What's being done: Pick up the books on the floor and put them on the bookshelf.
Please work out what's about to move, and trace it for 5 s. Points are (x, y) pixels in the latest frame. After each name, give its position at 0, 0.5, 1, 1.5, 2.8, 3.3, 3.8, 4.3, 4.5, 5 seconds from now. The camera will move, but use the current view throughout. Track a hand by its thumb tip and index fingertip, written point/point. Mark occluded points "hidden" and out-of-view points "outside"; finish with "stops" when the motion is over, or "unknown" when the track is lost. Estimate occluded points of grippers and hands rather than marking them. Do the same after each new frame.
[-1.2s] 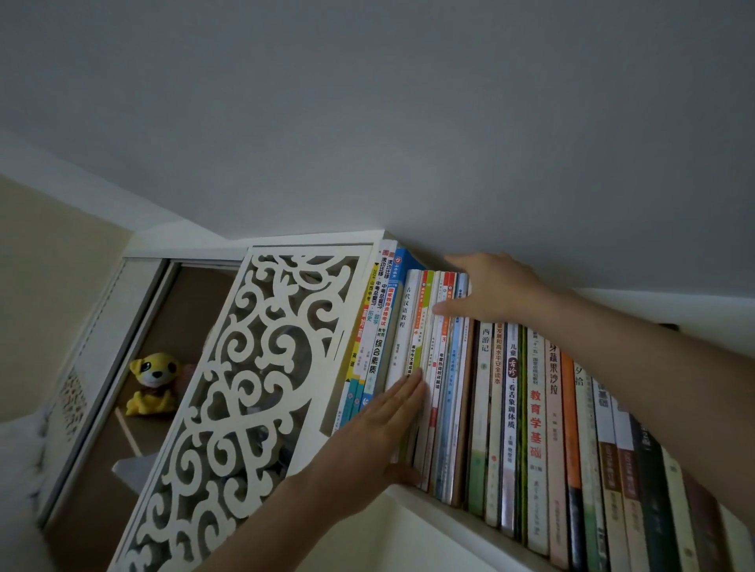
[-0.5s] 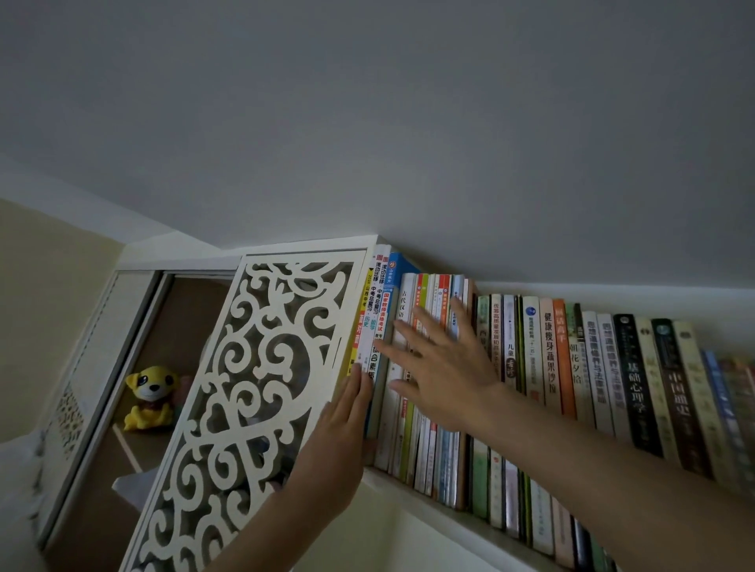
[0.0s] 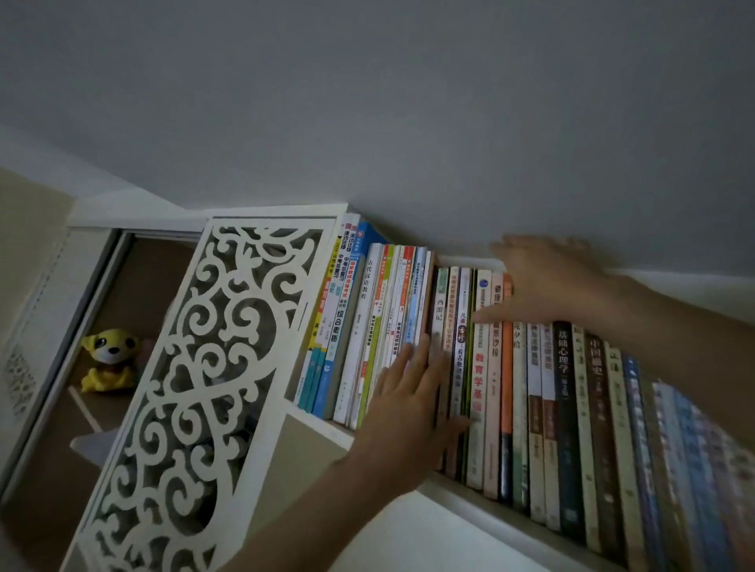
white book with red deer cover: hidden hidden hidden hidden (685, 465) (700, 476) (714, 409) outside outside outside
left hand: (469, 410)/(448, 333) (458, 409)/(443, 336) (607, 477)/(545, 361) outside/(718, 391) (706, 397)/(656, 314) (737, 416)/(657, 325) (705, 423)/(700, 425) outside outside outside
right hand: (466, 317)/(485, 265) (487, 336)/(511, 307) (596, 413)/(592, 335) outside (696, 436)/(656, 334) (697, 438)/(662, 337) outside outside outside outside

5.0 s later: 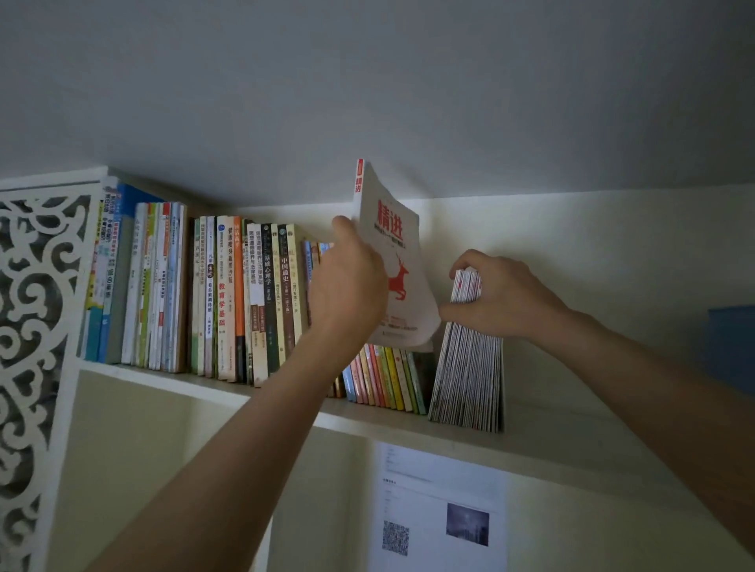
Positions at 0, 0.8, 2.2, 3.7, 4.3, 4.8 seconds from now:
white book with red deer cover: (395, 265) (404, 333) (408, 331) (403, 342) stops
bundle of thin magazines: (471, 356) (447, 349) (438, 346) (436, 367) (436, 367) (437, 349)
left hand: (364, 238)/(359, 238) (430, 355)/(398, 300) (421, 378)/(391, 263) (361, 353)/(335, 270) (354, 353)/(327, 274) (400, 379)/(370, 287)
right hand: (435, 308)/(448, 272) (448, 384)/(440, 303) (424, 405)/(421, 316) (354, 336)/(348, 226) (333, 312)/(365, 209) (429, 380)/(430, 350)

